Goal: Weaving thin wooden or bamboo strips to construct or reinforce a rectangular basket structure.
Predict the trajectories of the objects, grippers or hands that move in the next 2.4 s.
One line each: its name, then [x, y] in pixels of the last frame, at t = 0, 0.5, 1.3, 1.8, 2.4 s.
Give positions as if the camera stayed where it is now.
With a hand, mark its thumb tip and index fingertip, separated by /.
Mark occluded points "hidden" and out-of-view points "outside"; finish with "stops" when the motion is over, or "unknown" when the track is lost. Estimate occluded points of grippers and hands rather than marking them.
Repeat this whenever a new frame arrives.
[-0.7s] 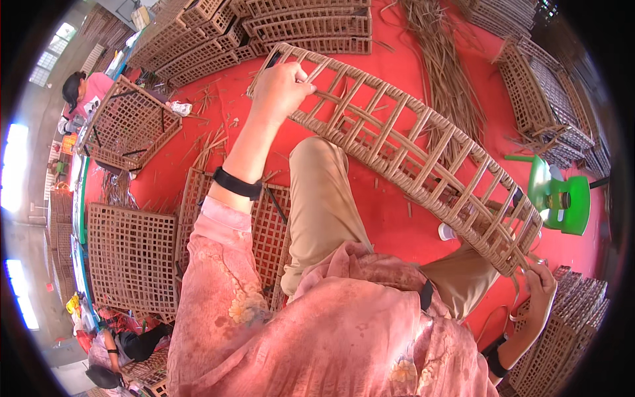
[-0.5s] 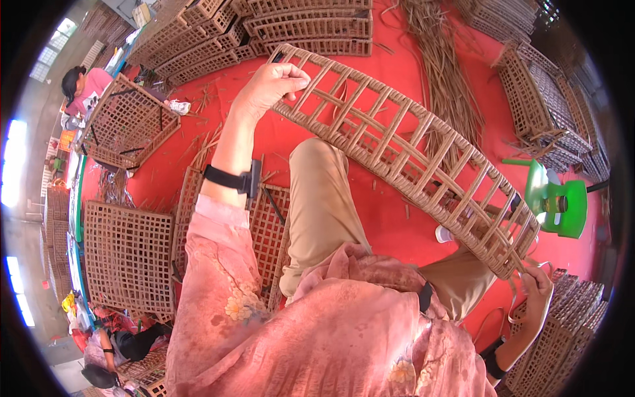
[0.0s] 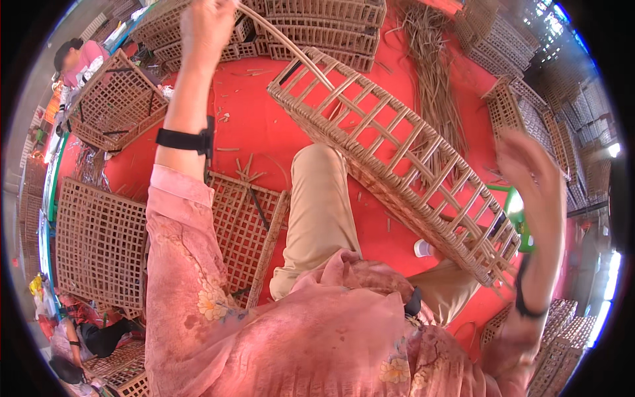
rectangular woven lattice basket: [397, 162] [367, 145] [388, 150] [401, 146] [420, 169]
long thin brown weaving strips: [322, 79] [303, 49] [320, 87] [295, 71] [250, 61]
left hand: outside [275, 35]/[274, 31] [301, 80]/[308, 74] [274, 48]/[279, 45] [196, 17]/[193, 14]
right hand: [506, 167]/[505, 139] [319, 54]/[327, 68] [333, 90]/[342, 103] [312, 109]/[329, 79] [335, 184]/[337, 151]

